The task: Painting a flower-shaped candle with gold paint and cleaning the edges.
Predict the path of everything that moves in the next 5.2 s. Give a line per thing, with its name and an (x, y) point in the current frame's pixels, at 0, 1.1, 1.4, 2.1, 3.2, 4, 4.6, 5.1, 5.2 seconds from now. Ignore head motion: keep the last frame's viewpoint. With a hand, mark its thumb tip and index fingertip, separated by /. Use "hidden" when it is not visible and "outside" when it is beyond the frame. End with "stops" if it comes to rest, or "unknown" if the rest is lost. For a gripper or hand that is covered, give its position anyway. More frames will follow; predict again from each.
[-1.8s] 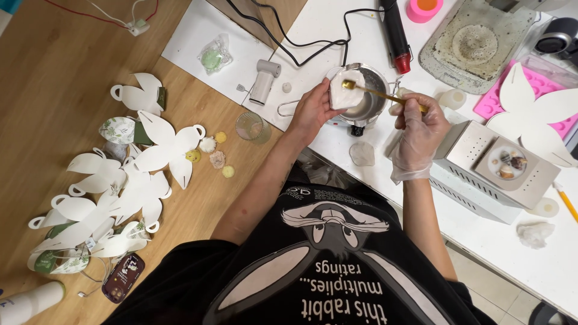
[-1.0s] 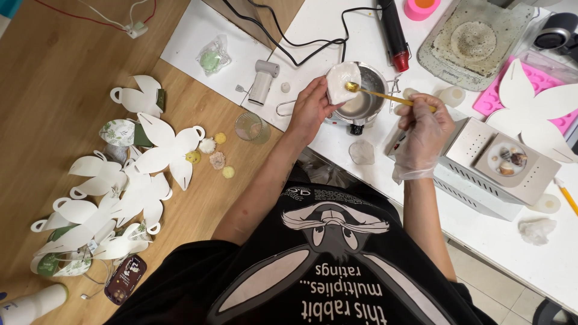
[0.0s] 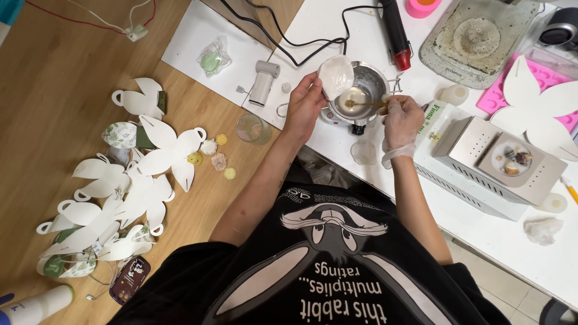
white round wax candle: (335, 77) (350, 73) (350, 73) (353, 77) (352, 99) (354, 99) (352, 96) (349, 93) (350, 92)
long gold spoon: (372, 105) (392, 102) (395, 102) (394, 99) (390, 100) (391, 96) (390, 101) (396, 96) (391, 98)
left hand: (317, 79)/(327, 72) (332, 80)/(341, 74) (333, 80)/(342, 74) (336, 80)/(345, 76) (339, 84)/(350, 91) (339, 85)/(350, 90) (337, 85)/(349, 87) (333, 82)/(346, 85) (333, 82)/(346, 85)
right hand: (394, 100)/(387, 100) (424, 101)/(415, 100) (428, 100)/(418, 100) (426, 99)/(417, 99) (425, 98)/(417, 97) (424, 96)/(416, 96) (423, 99)/(415, 98) (430, 98)/(421, 98) (422, 99)/(414, 98)

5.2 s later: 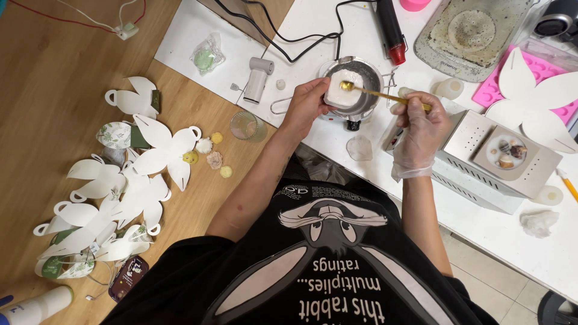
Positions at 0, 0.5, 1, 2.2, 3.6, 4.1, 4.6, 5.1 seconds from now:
white round wax candle: (344, 89) (344, 84) (343, 80) (344, 84) (337, 78) (322, 86) (315, 93) (307, 96)
long gold spoon: (385, 96) (389, 91) (405, 82) (385, 89) (404, 86) (364, 91) stops
left hand: (327, 79)/(340, 83) (324, 78)/(337, 75) (322, 77)/(335, 71) (325, 81)/(336, 79) (318, 77)/(330, 70) (305, 90)/(316, 79) (301, 96)/(311, 84) (287, 101)/(298, 89)
right hand: (416, 96)/(408, 95) (420, 95)/(413, 92) (425, 93)/(420, 89) (411, 89)/(404, 88) (438, 91)/(431, 90) (461, 103)/(463, 95) (553, 172)/(531, 160) (346, 157)/(366, 127)

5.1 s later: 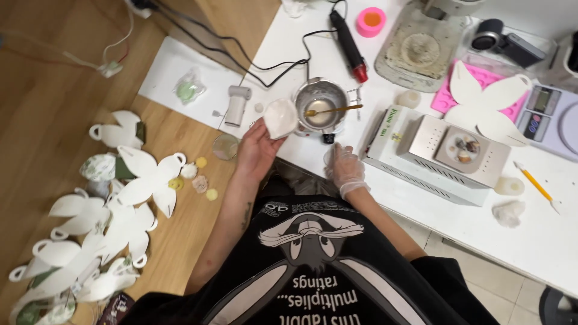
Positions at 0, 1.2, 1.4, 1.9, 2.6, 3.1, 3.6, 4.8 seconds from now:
white round wax candle: (281, 118) (294, 113) (291, 116) (300, 119) (301, 140) (307, 142) (310, 139) (300, 136)
thin translucent wax petal: (331, 159) hidden hidden hidden (311, 140) (315, 142) hidden hidden
left hand: (263, 123)/(272, 112) (281, 118)/(292, 111) (289, 122)/(293, 113) (295, 129)/(294, 112) (299, 153)/(282, 106) (302, 156)/(289, 107) (305, 153)/(295, 111) (293, 147)/(289, 110)
right hand: (325, 173)/(340, 144) (304, 110)/(307, 100) (301, 112)/(303, 98) (304, 119)/(308, 108) (304, 155)/(303, 111) (304, 150)/(304, 126) (298, 146)/(302, 124) (298, 128)/(292, 124)

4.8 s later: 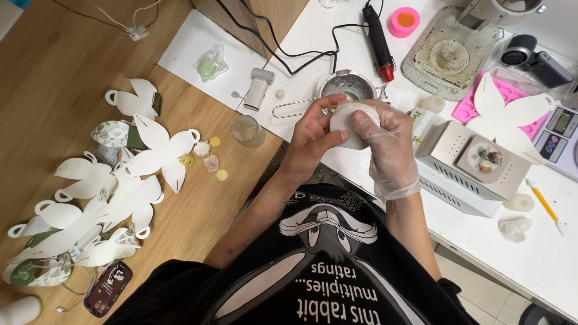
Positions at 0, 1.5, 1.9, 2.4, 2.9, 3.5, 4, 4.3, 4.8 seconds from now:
white round wax candle: (354, 125) (348, 115) (344, 113) (336, 103) (337, 106) (342, 106) (341, 103) (350, 109) (352, 114)
left hand: (345, 134)/(343, 98) (337, 125)/(336, 93) (333, 123)/(337, 92) (324, 114)/(331, 91) (325, 117)/(333, 91) (329, 114)/(336, 91) (326, 109)/(330, 86) (340, 119)/(332, 86) (347, 121)/(334, 88)
right hand: (358, 115)/(348, 111) (355, 106)/(350, 105) (353, 109)/(347, 103) (336, 117)/(342, 93) (344, 112)/(345, 96) (339, 112)/(335, 100) (334, 113)/(339, 93) (348, 111)/(350, 101) (354, 112)/(353, 102)

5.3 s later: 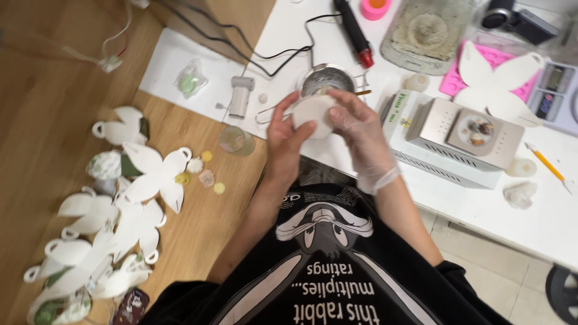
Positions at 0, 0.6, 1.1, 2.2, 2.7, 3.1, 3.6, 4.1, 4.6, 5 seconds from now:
white round wax candle: (314, 117) (297, 114) (295, 110) (320, 98) (320, 99) (319, 100) (320, 104) (324, 107) stops
yellow-handled sculpting tool: (548, 165) (547, 165) hidden (363, 113) (368, 113) (371, 111) (369, 113) (373, 117) stops
left hand: (314, 124)/(298, 93) (291, 114)/(297, 103) (297, 109)/(298, 100) (325, 102)/(317, 89) (326, 103)/(317, 89) (325, 103)/(315, 92) (324, 107)/(314, 98) (329, 109)/(318, 102) stops
right hand: (340, 106)/(336, 91) outside unknown

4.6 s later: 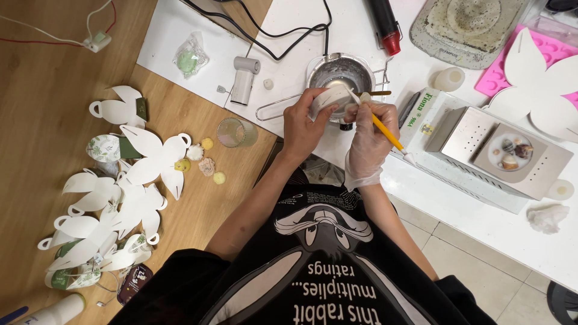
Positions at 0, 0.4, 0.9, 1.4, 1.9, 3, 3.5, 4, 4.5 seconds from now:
yellow-handled sculpting tool: (382, 128) (384, 127) (395, 124) (392, 122) (391, 122) (388, 118) (386, 116) (393, 123) (396, 119)
left hand: (336, 105)/(326, 93) (337, 106)/(326, 94) (322, 93)/(326, 84) (321, 88)/(334, 82) (324, 90)/(338, 85) (323, 90)/(337, 88) (324, 92)/(338, 89) (326, 95)/(341, 91) (327, 96)/(342, 92)
right hand: (364, 106)/(364, 110) (366, 106)/(366, 110) (375, 105)/(380, 102) (373, 113)/(374, 110) (374, 111)/(374, 111) (370, 103)/(373, 105) (372, 98)/(372, 97) (378, 109)/(376, 110) (383, 103)/(379, 103)

